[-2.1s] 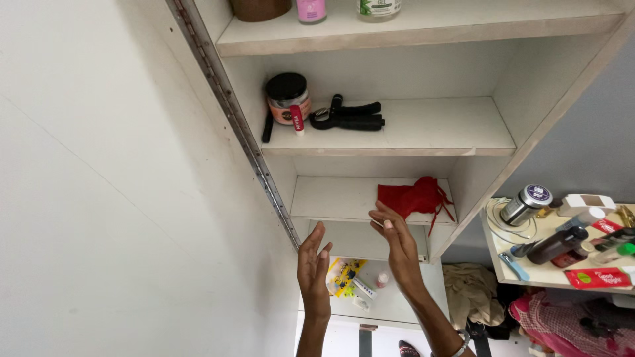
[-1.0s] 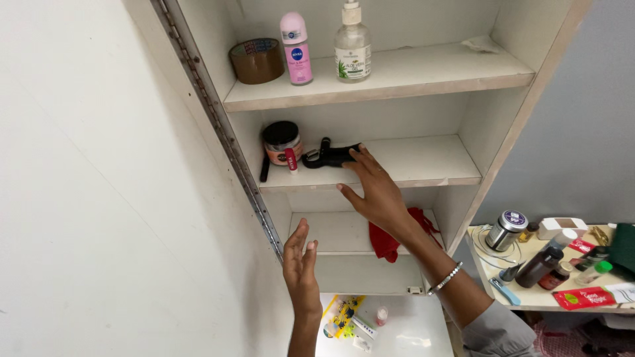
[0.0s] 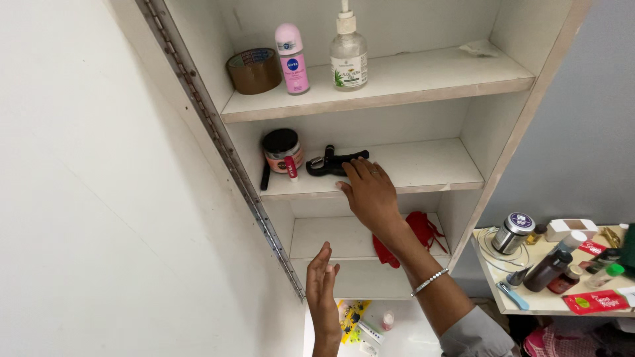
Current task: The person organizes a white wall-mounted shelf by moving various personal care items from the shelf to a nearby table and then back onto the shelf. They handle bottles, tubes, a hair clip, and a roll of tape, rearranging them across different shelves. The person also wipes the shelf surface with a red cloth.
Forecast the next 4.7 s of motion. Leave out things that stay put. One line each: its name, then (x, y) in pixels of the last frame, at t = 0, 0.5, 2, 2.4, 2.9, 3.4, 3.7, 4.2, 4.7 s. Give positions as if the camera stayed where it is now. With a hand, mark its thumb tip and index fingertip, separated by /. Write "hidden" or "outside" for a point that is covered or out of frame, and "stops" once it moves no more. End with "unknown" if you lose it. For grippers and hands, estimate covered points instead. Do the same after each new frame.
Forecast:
black hand grip strengthener: (335, 164) (345, 166) (395, 233) (428, 272) (502, 319) outside outside (579, 339) (556, 323)
left hand: (329, 266)/(329, 249) (339, 268)/(339, 252) (351, 288)/(351, 270) (370, 297)/(369, 278) (418, 327)/(415, 308) outside/(491, 339) outside/(508, 342) (502, 335)/(497, 318) (496, 326)/(494, 313)
right hand: (339, 183)/(348, 164) (348, 189)/(355, 168) (407, 255)/(405, 235) (442, 303)/(443, 279) (502, 350)/(505, 323) outside outside outside/(572, 351) outside/(552, 344)

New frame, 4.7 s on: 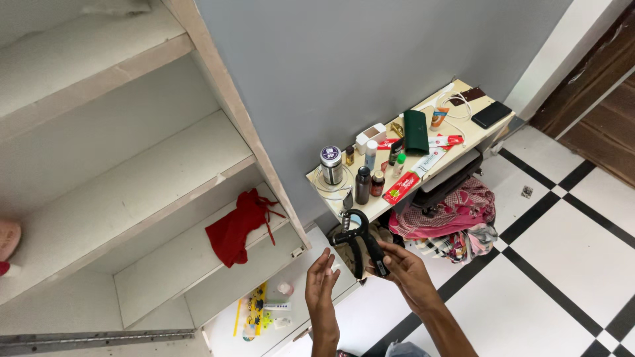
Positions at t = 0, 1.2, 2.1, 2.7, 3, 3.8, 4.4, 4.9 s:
black hand grip strengthener: (358, 241) (188, 321) (106, 318) (109, 299) (99, 321) stops
left hand: (327, 268)/(327, 254) (221, 323)/(209, 314) (159, 339)/(147, 323) (164, 338)/(157, 321) (164, 339)/(155, 324) outside outside outside
right hand: (384, 257)/(376, 245) (262, 313)/(248, 290) (195, 283)/(197, 263) (190, 266)/(195, 252) (189, 275)/(194, 257) (73, 315)/(69, 290) outside outside

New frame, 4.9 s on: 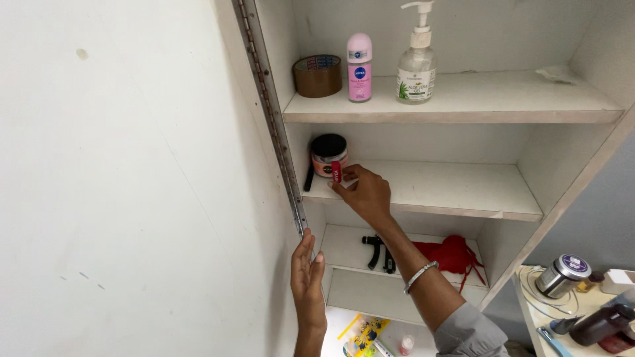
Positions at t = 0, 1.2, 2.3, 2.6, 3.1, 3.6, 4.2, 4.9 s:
red Nivea lip balm tube: (336, 174) (338, 194) (360, 236) (359, 231) (354, 228) stops
left hand: (320, 257)/(310, 235) (335, 266)/(324, 246) (338, 279)/(327, 261) (342, 278)/(333, 261) (342, 277)/(333, 260) (340, 276)/(330, 261) (334, 276)/(323, 258) (331, 281)/(318, 260)
right hand: (330, 184)/(344, 175) (335, 207)/(341, 186) (358, 244)/(361, 240) (356, 241)/(359, 237) (353, 236)/(356, 229) (351, 238)/(355, 227) (358, 236)/(359, 224) (351, 239)/(352, 225)

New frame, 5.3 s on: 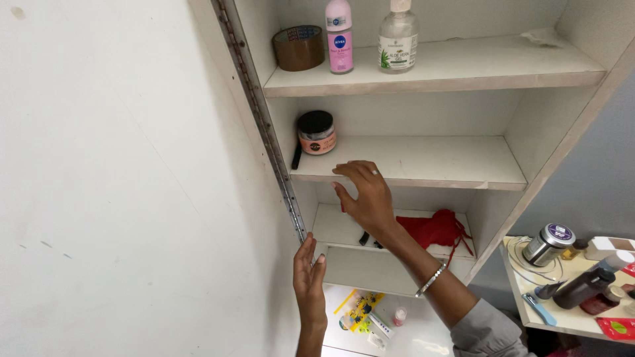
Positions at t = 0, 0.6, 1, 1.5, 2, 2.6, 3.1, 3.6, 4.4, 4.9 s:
pink jar with black lid: (316, 133) (316, 133) (317, 134) (322, 136) (331, 137) (340, 148) (347, 167) (347, 206) (341, 233) (335, 231)
left hand: (323, 259)/(310, 238) (323, 257)/(312, 238) (325, 253)/(314, 235) (324, 241)/(309, 221) (321, 244)/(306, 221) (327, 252)/(312, 229) (327, 251)/(312, 228) (318, 254)/(305, 231) (315, 250)/(304, 232) (314, 249)/(303, 233)
right hand: (334, 185)/(336, 172) (320, 164)/(330, 115) (316, 158)/(324, 116) (316, 157)/(332, 126) (323, 155)/(339, 117) (330, 169)/(345, 129) (337, 193)/(348, 145) (338, 233)/(359, 179) (333, 256)/(350, 218) (326, 253)/(340, 223)

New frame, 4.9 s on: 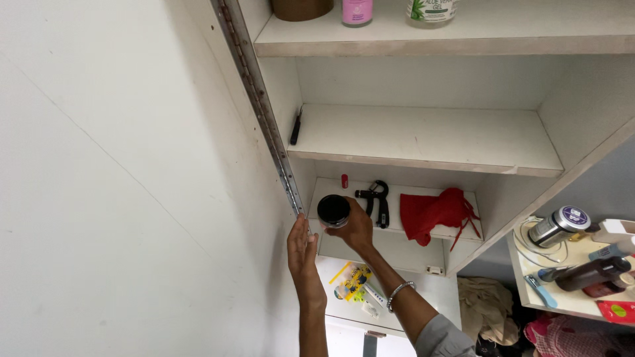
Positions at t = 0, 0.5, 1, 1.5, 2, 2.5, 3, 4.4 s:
pink jar with black lid: (334, 211) (329, 201) (325, 195) stops
left hand: (313, 237)/(301, 216) (309, 235)/(299, 217) (309, 237)/(298, 219) (309, 240)/(298, 220) (307, 241)/(293, 222) (304, 230)/(293, 207) (296, 222)/(280, 195) (302, 229)/(287, 202)
right hand: (324, 232)/(340, 200) (319, 221)/(338, 191) (317, 214)/(339, 184) (318, 213)/(341, 187) (339, 216)/(347, 202) (348, 209)/(353, 191) (328, 173)/(334, 147) (306, 145)/(307, 135)

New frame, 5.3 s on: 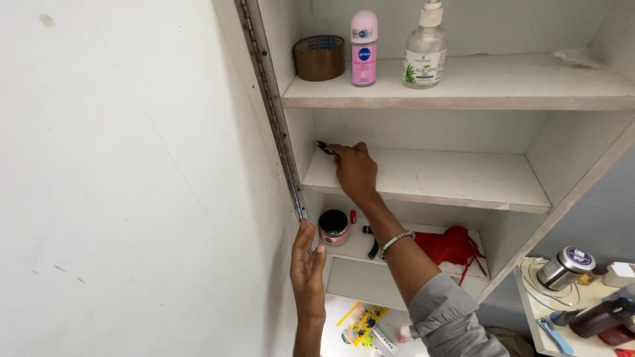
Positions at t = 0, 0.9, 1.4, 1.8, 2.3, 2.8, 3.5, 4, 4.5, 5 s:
small black thread snips: (325, 148) (325, 150) (327, 148) (327, 152) (327, 176) (341, 235) (365, 241) (355, 236) stops
left hand: (322, 248)/(312, 226) (324, 248)/(315, 227) (326, 245)/(318, 225) (330, 249)/(324, 229) (334, 256)/(326, 235) (326, 267)/(315, 247) (337, 283)/(326, 264) (338, 290)/(328, 271) (337, 289)/(328, 270) (339, 276)/(327, 256)
right hand: (336, 156)/(330, 147) (335, 159)/(330, 147) (345, 163)/(334, 145) (339, 157)/(331, 146) (339, 184)/(335, 171) (355, 246)/(348, 228) (369, 249)/(369, 236) (358, 246)/(357, 234) (358, 244)/(361, 234) (369, 243)/(371, 235)

